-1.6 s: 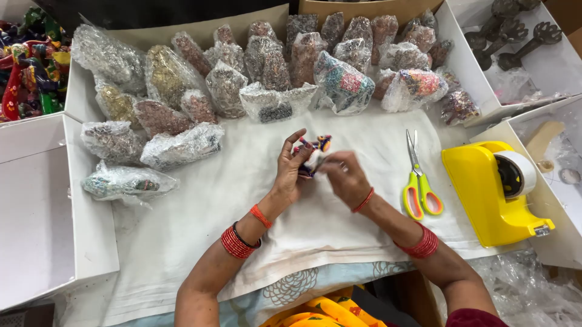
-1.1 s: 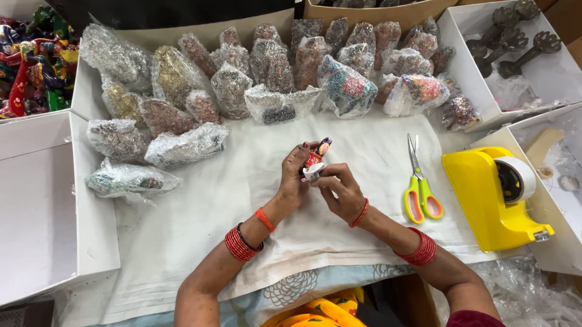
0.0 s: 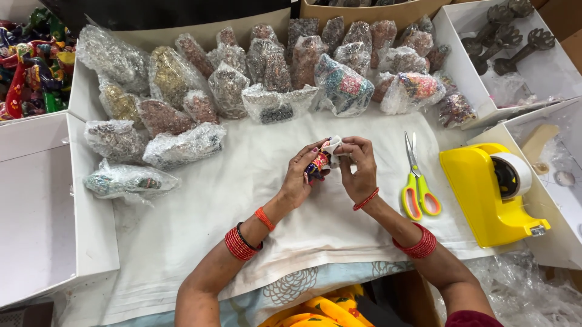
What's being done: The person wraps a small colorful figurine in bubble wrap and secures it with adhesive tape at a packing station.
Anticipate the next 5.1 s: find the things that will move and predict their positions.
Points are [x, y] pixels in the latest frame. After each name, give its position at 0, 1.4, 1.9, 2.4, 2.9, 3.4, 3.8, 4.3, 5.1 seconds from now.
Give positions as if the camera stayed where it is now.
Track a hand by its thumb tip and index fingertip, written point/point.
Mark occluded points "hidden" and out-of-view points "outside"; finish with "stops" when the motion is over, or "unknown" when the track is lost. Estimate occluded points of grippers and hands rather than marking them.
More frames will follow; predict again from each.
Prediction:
small colorful horse figurine: [317, 164] [314, 157] [316, 168] [314, 164] [310, 155] [311, 156] [314, 165] [313, 168] [317, 160]
small white wiping cloth: [334, 148] [311, 167] [325, 149] [313, 156] [309, 169] [305, 174] [334, 146] [329, 150] [333, 145]
left hand: [314, 150]/[325, 142] [288, 143]/[319, 145] [290, 144]/[319, 148] [299, 145]/[318, 144] [284, 140]/[318, 144] [285, 139]/[317, 145] [288, 141]/[322, 150] [290, 142]/[321, 150] [309, 146]/[319, 138]
right hand: [342, 157]/[338, 150] [318, 183]/[302, 177] [338, 156]/[328, 143] [327, 167]/[315, 158] [317, 182]/[307, 175] [320, 187]/[303, 184] [345, 150]/[335, 140] [341, 154]/[331, 143] [333, 161]/[335, 144]

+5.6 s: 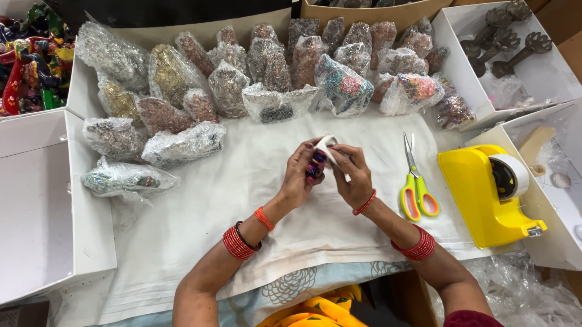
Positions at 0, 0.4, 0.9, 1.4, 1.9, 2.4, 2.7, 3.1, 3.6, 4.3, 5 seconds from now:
small colorful horse figurine: [316, 163] [304, 152] [311, 150] [321, 165] [309, 149] [305, 151] [313, 163] [306, 152] [309, 162] [313, 153] [315, 154]
small white wiping cloth: [327, 148] [311, 163] [310, 161] [339, 142] [304, 168] [301, 172] [322, 147] [296, 179] [317, 151] [307, 165] [307, 166]
left hand: [309, 145]/[323, 140] [285, 138]/[312, 138] [299, 144]/[314, 132] [313, 152]/[331, 142] [293, 142]/[314, 132] [290, 142]/[311, 133] [303, 147]/[322, 140] [290, 139]/[312, 132] [302, 146]/[319, 136] [300, 150]/[303, 136] [304, 153]/[311, 148]
right hand: [335, 163]/[329, 149] [323, 176]/[313, 163] [320, 176]/[308, 166] [346, 152]/[342, 133] [322, 181]/[306, 170] [319, 184]/[303, 177] [334, 158]/[328, 149] [315, 193]/[296, 185] [330, 170]/[316, 160] [320, 181]/[308, 174] [323, 182]/[309, 174]

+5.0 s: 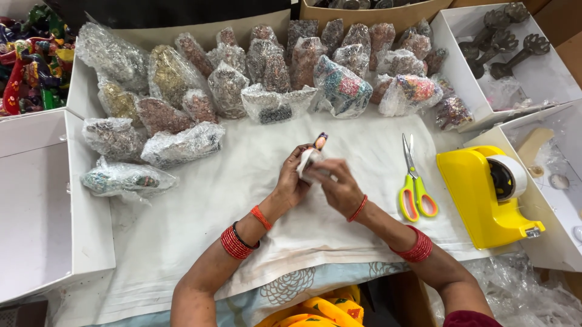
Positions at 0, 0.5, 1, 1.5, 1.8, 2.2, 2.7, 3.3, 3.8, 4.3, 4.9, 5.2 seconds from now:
small colorful horse figurine: [316, 152] [319, 162] [315, 162] [316, 163] [315, 152] [312, 163] [319, 171] [331, 167] [332, 162] [322, 156] [319, 161] [321, 165]
small white wiping cloth: [307, 163] [336, 140] [327, 143] [321, 153] [304, 168] [311, 158] [342, 131] [380, 122] [389, 130] stops
left hand: [304, 151]/[311, 146] [315, 155]/[321, 152] [312, 155]/[320, 151] [310, 151]/[319, 150] [300, 148]/[319, 150] [302, 151]/[317, 144] [310, 152]/[327, 154] [340, 178]/[347, 154] [338, 172]/[340, 151] [330, 166]/[326, 144] [320, 180]/[315, 139] [305, 190]/[295, 149]
right hand: [323, 180]/[309, 172] [347, 158]/[338, 142] [337, 158]/[329, 147] [331, 171]/[320, 156] [319, 183]/[306, 173] [323, 173]/[310, 164] [347, 146]/[343, 135] [392, 139]/[384, 115] [390, 158]/[387, 140] [333, 294]/[311, 273] [331, 288]/[314, 272] [341, 291]/[327, 269]

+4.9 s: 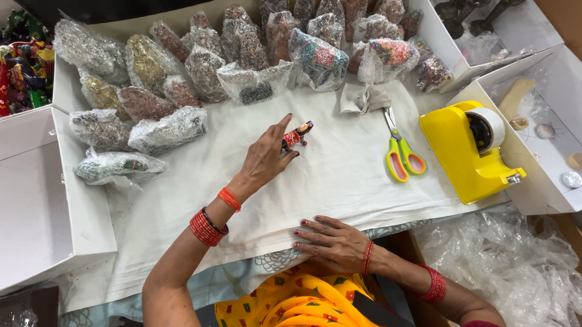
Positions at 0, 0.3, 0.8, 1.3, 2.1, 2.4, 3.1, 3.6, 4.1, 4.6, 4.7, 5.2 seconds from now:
large crumpled bubble wrap: hidden hidden hidden hidden [440, 249] [436, 249] [431, 239] [425, 231] [416, 204] [410, 196] [410, 194] [380, 199]
left hand: [297, 156]/[287, 114] [282, 165]/[267, 125] [306, 224]/[313, 197] [334, 272]/[352, 257] [355, 275]/[375, 262] [402, 268]/[426, 235] [432, 204]/[437, 205] [436, 193]/[448, 192] [387, 126]/[395, 126] [382, 156]/[369, 147] [386, 173]/[371, 149] [365, 187]/[359, 178]
right hand: [316, 258]/[296, 243] [324, 260]/[308, 239] [441, 246]/[456, 223] [438, 238]/[455, 222] [471, 259]/[472, 258] [465, 262]/[459, 258] [466, 257]/[477, 241] [431, 262]/[453, 231] [456, 254]/[468, 235] [466, 203]/[458, 191] [460, 195]/[452, 184] [440, 174]/[417, 167]

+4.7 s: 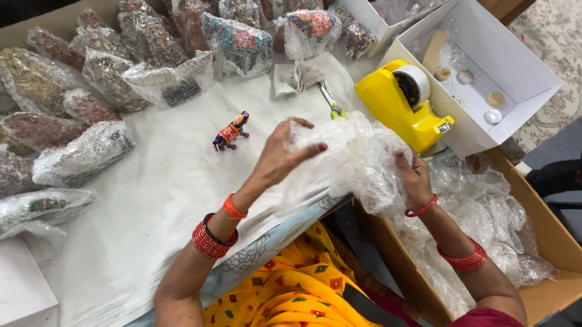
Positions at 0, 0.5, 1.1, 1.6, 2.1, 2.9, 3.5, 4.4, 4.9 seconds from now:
large crumpled bubble wrap: [355, 163] [328, 175] [294, 171] [367, 177] [512, 171] hidden hidden hidden hidden
small bubble wrap sheet: hidden hidden hidden hidden hidden hidden [342, 239] [224, 186] [171, 174]
left hand: [325, 149]/[307, 128] [311, 168]/[304, 160] [269, 158]/[267, 144] [359, 174]/[353, 146] [407, 233]/[407, 211] [376, 217]/[387, 210] [337, 194]/[340, 192] [205, 175]/[188, 162] [163, 214]/[126, 168]
right hand: [400, 152]/[392, 143] [377, 136]/[356, 135] [413, 145]/[389, 130] [408, 237]/[419, 161] [495, 171]/[527, 156] [429, 150]/[459, 141] [418, 159]/[430, 142] [251, 172]/[247, 152] [204, 155]/[198, 134]

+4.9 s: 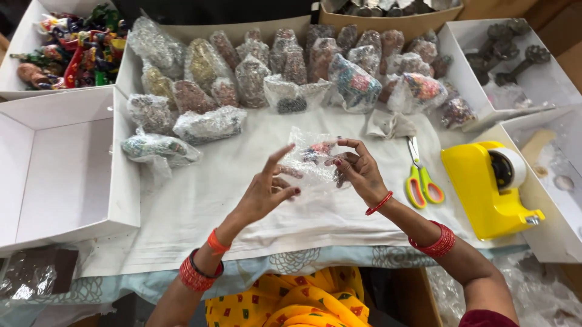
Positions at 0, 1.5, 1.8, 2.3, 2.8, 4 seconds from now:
small colorful horse figurine: [318, 151] [318, 151] [318, 151] [323, 163] [344, 136] [333, 150]
small bubble wrap sheet: [312, 163] [267, 166] [265, 176] [267, 175] [272, 175] [315, 167]
left hand: [299, 191]/[290, 145] [257, 201]/[245, 162] [260, 194]/[271, 180] [296, 206]/[292, 175] [318, 207]/[317, 174] [346, 202]/[346, 179]
right hand: [338, 161]/[338, 143] [308, 186]/[304, 183] [311, 189]/[305, 186] [325, 158]/[319, 146] [343, 138]/[347, 120] [343, 145]/[337, 135]

